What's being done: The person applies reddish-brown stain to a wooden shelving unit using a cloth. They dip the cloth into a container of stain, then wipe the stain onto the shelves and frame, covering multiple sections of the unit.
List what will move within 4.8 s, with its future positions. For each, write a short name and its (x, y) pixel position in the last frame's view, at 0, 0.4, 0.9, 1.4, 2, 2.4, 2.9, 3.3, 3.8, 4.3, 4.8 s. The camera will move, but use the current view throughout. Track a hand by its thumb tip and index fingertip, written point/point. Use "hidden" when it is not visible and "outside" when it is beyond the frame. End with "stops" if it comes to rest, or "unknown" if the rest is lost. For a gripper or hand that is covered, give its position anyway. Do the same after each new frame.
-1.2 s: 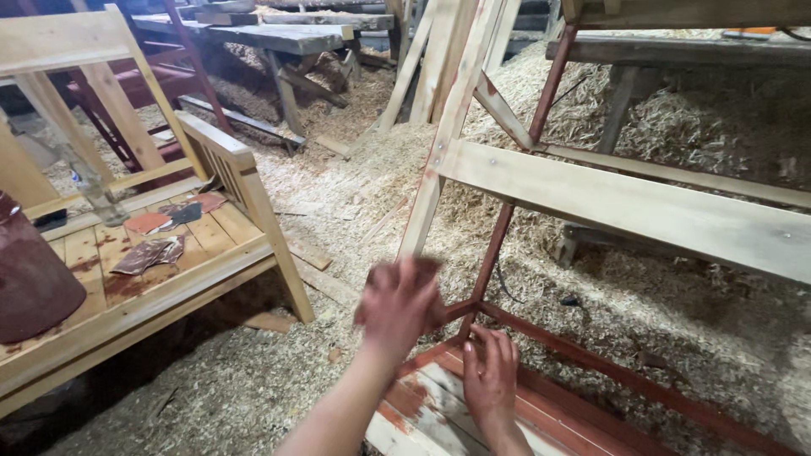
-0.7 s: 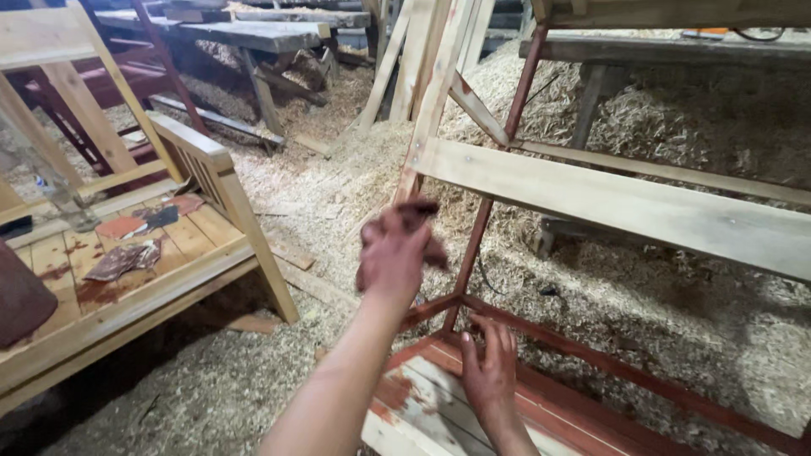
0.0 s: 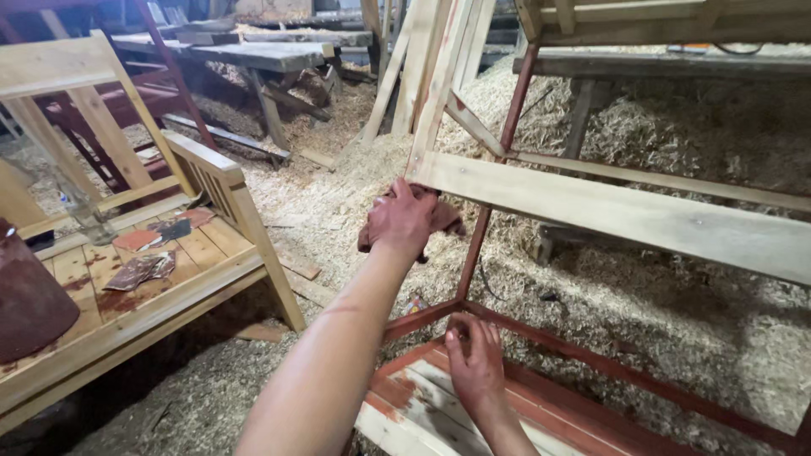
reddish-brown stained cloth: (416, 219) (383, 231) (402, 218) (371, 375) (399, 241) (382, 319) (356, 411) (266, 446) (281, 430) (308, 446) (397, 407)
left hand: (426, 214)/(427, 213) (389, 243)/(383, 204) (418, 212)/(428, 198) (390, 367)/(392, 331) (409, 234)/(415, 224) (383, 312)/(400, 290) (364, 404)/(367, 395) (264, 433)/(277, 406) (270, 435)/(266, 395) (294, 451)/(303, 405) (377, 395)/(382, 368)
right hand: (452, 334)/(456, 322) (472, 341)/(476, 327) (449, 325)/(454, 313) (464, 351)/(469, 337) (462, 356)/(465, 342) (449, 369)/(453, 351) (443, 382)/(444, 362) (403, 425)/(407, 381) outside/(402, 392) outside/(405, 397) (419, 441)/(424, 399)

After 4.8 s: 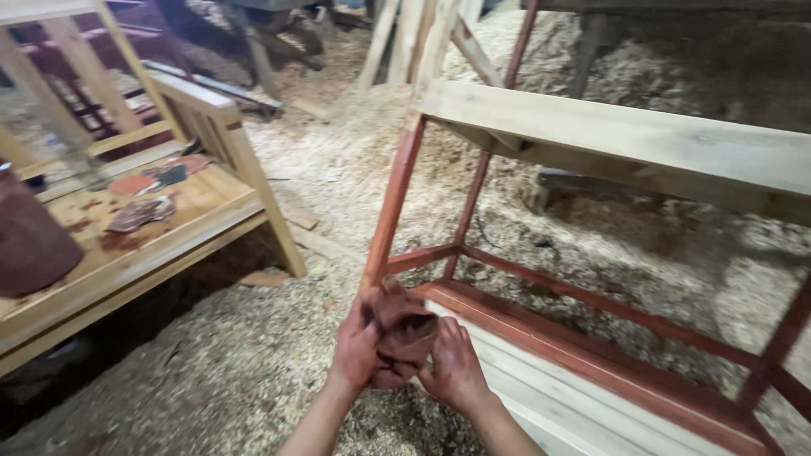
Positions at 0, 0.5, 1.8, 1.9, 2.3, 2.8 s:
reddish-brown stained cloth: (399, 333) (498, 360) (608, 378) (609, 373) (599, 370) (587, 359)
left hand: (381, 322)/(385, 299) (432, 316)/(498, 301) (559, 351)/(573, 353) (568, 345)/(583, 349) (541, 331)/(534, 312) (540, 295)/(628, 336)
right hand: (420, 363)/(424, 327) (593, 358)/(564, 350) (695, 374)/(664, 346) (694, 357)/(652, 351) (662, 336)/(643, 331) (617, 301)/(602, 300)

